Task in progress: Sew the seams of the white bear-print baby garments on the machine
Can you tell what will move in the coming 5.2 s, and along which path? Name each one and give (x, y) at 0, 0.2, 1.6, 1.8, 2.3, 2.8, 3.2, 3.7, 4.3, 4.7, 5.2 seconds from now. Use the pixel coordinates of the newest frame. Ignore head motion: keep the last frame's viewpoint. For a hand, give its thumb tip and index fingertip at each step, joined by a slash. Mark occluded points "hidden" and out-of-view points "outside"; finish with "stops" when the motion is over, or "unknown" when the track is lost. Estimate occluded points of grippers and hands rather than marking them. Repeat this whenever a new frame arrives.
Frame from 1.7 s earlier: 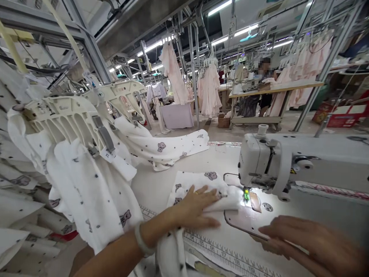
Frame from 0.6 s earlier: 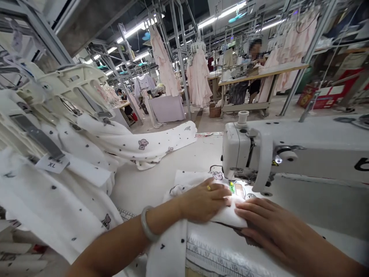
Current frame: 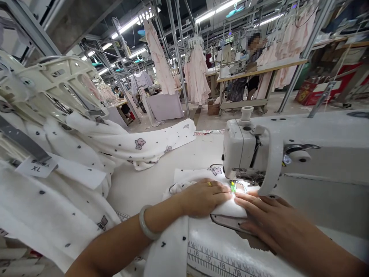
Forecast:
small white bear-print garment piece: (187, 185) (189, 183) (189, 182) (188, 182) (187, 180) (188, 173) (181, 195) (189, 233) (193, 238) (196, 229) (198, 230)
left hand: (221, 202)/(234, 198) (221, 200)/(233, 197) (223, 205)/(236, 207) (225, 203)/(236, 203) (218, 192)/(233, 191) (219, 186)/(227, 183) (198, 168)/(200, 160) (228, 216)/(219, 204) (226, 215)/(236, 209) (225, 201)/(233, 198) (223, 199)/(231, 199)
right hand: (242, 224)/(232, 203) (243, 222)/(234, 202) (250, 221)/(234, 207) (250, 220)/(236, 207) (248, 217)/(238, 196) (248, 216)/(237, 197) (250, 255)/(232, 226) (246, 238)/(234, 228) (247, 239)/(237, 232) (244, 218)/(232, 201) (245, 213)/(233, 197)

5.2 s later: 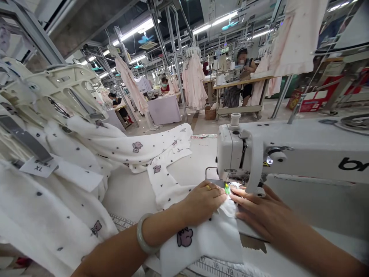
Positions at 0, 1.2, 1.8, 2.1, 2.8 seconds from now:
small white bear-print garment piece: (193, 231) (197, 229) (194, 216) (194, 219) (197, 232)
left hand: (218, 201)/(225, 200) (220, 208)/(227, 205) (213, 194)/(224, 191) (215, 196)/(224, 192) outside
right hand: (238, 213)/(227, 199) (240, 221)/(226, 206) (240, 216)/(230, 202) (241, 214)/(233, 205) (227, 244)/(211, 228)

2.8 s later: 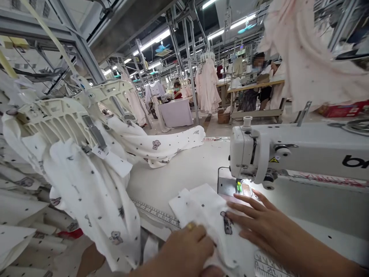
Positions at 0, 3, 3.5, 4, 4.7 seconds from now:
small white bear-print garment piece: (210, 219) hidden (224, 244) hidden hidden
large white bear-print garment panel: (95, 200) (157, 231) (163, 207) (177, 210) (187, 206)
left hand: outside/(210, 264) (193, 159)/(197, 153) (201, 155)/(195, 163) (199, 172)/(197, 170) (234, 184)/(230, 184)
right hand: (238, 233)/(224, 218) (215, 214)/(220, 194) unknown

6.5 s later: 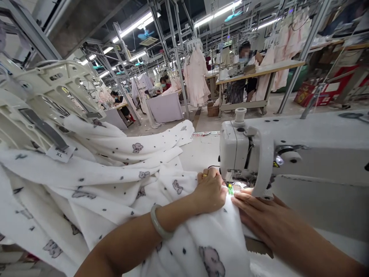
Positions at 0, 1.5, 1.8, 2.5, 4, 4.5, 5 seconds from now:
large white bear-print garment panel: (161, 200) (158, 213) (157, 211) (156, 216) (155, 207) (156, 208) (153, 206)
left hand: (223, 188)/(221, 190) (227, 239)/(239, 240) (229, 237)/(239, 232) (222, 236)/(234, 218) (228, 215)/(237, 226) (234, 219)/(240, 228) (227, 232)/(235, 222)

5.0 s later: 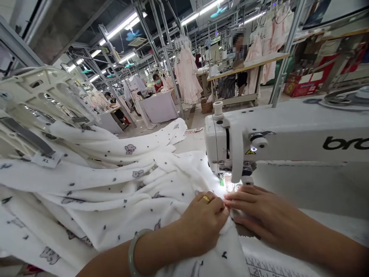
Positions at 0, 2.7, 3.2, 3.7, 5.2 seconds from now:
large white bear-print garment panel: (147, 204) (134, 223) (138, 225) (138, 222) (147, 196)
left hand: (219, 220)/(226, 210) outside outside outside (226, 205)/(228, 192)

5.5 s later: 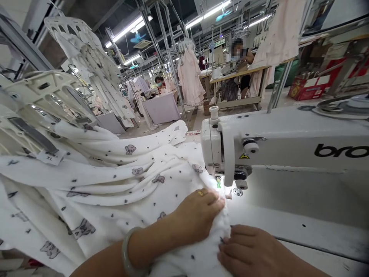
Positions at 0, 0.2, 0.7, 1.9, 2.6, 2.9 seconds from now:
small white bear-print garment piece: hidden hidden hidden hidden (192, 270) (188, 253)
left hand: (213, 212)/(226, 203) (210, 204)/(223, 196) (208, 198)/(219, 195) (215, 205)/(225, 198) (227, 217)/(220, 205) (207, 203)/(213, 202)
right hand: (229, 256)/(219, 266) (226, 240)/(217, 248) (224, 223)/(216, 229) (231, 221)/(224, 232) (230, 202)/(220, 202) (229, 203)/(221, 206)

